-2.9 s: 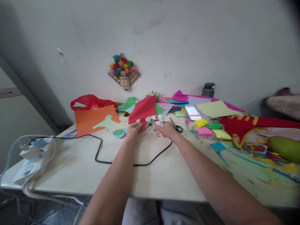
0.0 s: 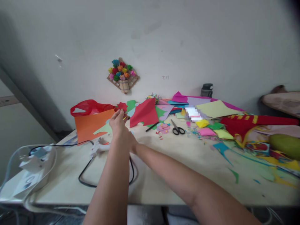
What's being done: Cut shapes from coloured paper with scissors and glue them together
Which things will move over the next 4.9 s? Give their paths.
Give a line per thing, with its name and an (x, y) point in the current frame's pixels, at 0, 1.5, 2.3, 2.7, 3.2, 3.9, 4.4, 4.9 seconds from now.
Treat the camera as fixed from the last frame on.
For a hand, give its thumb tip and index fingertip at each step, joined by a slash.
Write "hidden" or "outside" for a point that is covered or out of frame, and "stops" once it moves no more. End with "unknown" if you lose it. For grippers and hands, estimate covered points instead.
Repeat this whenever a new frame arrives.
small red paper flower: (122, 107) (158, 127) (159, 128) (159, 128) (159, 128) (160, 127) stops
left hand: (124, 110)/(122, 110) (160, 129)/(156, 128) (162, 128)/(159, 129) (162, 128)/(159, 129) (161, 128)/(158, 129) (161, 128)/(157, 129) (162, 128)/(159, 130) (162, 129)/(160, 130)

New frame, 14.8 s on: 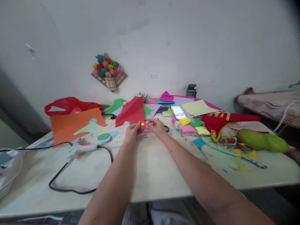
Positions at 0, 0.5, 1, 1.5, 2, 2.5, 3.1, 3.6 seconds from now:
small red paper flower: (143, 125) (142, 125) (148, 125) (148, 126) (153, 118) (160, 114) (160, 121) (159, 124)
left hand: (141, 122)/(140, 127) (138, 120)/(140, 128) (147, 124)/(146, 127) (146, 124)/(145, 129) (145, 125)/(144, 129) (147, 125)/(144, 128) (152, 132)/(148, 121) (133, 122)/(131, 120)
right hand: (148, 123)/(146, 121) (146, 125)/(145, 126) (146, 128)/(150, 128) (147, 126)/(148, 127) (156, 118)/(155, 119) (162, 116)/(161, 116) (162, 119)/(161, 118) (161, 121)/(160, 121)

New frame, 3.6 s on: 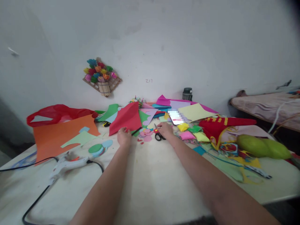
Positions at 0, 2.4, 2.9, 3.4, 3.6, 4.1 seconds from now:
lavender paper sheet: (148, 114) (148, 114) (147, 109) (147, 108) (147, 103) (137, 111)
left hand: (129, 130)/(126, 128) (134, 132)/(132, 129) (134, 132)/(132, 130) (133, 132)/(132, 130) (134, 132)/(132, 130) (122, 124)/(128, 122)

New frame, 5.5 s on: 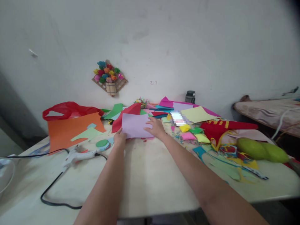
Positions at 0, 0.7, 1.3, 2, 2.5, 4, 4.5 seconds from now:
left hand: (127, 132)/(123, 126) (126, 134)/(126, 132) (126, 129)/(125, 128) (127, 130)/(127, 127) (128, 129)/(127, 126) (129, 131)/(125, 132) (141, 141)/(140, 141)
right hand: (145, 129)/(146, 124) (143, 134)/(143, 132) (144, 130)/(143, 131) (138, 136)/(135, 136) (133, 136)/(133, 129) (143, 141)/(143, 141) (143, 140)/(144, 140)

